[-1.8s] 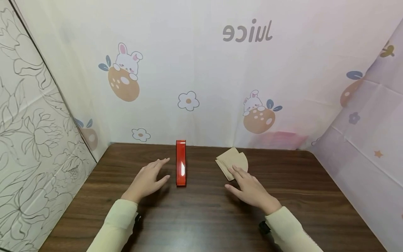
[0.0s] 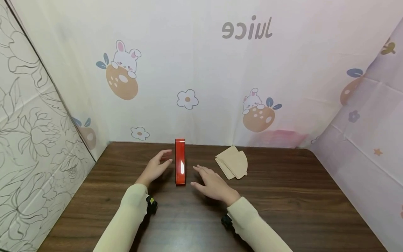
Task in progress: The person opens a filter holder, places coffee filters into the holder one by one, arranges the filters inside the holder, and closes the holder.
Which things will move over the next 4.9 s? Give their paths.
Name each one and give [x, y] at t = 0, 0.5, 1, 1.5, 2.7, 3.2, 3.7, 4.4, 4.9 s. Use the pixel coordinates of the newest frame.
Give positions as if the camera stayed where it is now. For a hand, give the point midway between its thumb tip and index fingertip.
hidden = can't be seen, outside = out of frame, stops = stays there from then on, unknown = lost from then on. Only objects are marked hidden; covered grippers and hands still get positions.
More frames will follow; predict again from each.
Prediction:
right hand: [198, 176] [192, 173] [188, 171] [186, 171] [184, 171] [183, 174] [185, 176] [187, 176] [188, 177]

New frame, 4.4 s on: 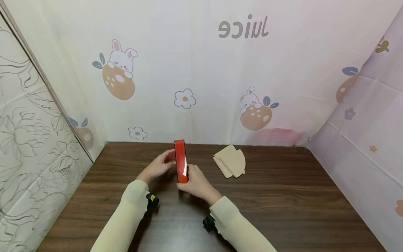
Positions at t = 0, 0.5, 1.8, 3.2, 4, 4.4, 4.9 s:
orange filter holder with translucent lid: [181, 162] [182, 164] [187, 170] [194, 178] [196, 179] stops
left hand: [181, 157] [182, 158] [185, 165] [191, 176] [193, 178] [193, 179] [195, 182]
right hand: [186, 177] [187, 178] [198, 183] [210, 188] [212, 186] [212, 186] [216, 187]

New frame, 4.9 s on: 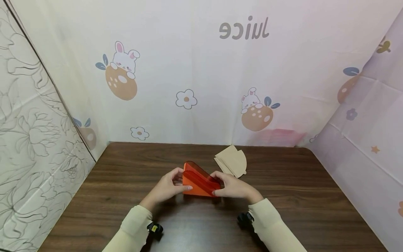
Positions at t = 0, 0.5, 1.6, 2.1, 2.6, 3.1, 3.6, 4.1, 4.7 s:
right hand: [217, 188] [219, 188] [220, 192] [221, 192] [221, 193] [219, 191] [213, 185] [205, 182] [196, 179]

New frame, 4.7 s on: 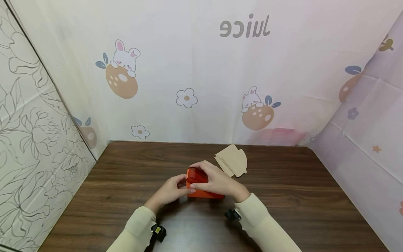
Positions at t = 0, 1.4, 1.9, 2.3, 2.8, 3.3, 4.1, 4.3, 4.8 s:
right hand: [196, 178] [199, 176] [204, 175] [212, 174] [223, 172] [236, 173] [248, 176] [249, 176] [252, 177]

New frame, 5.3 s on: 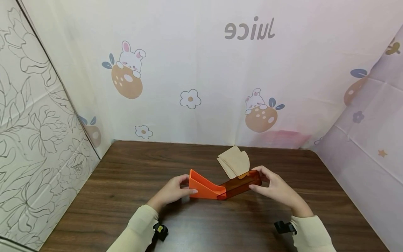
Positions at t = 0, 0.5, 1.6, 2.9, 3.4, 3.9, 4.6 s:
right hand: [257, 181] [256, 181] [259, 173] [260, 160] [259, 161] [256, 163] [254, 161]

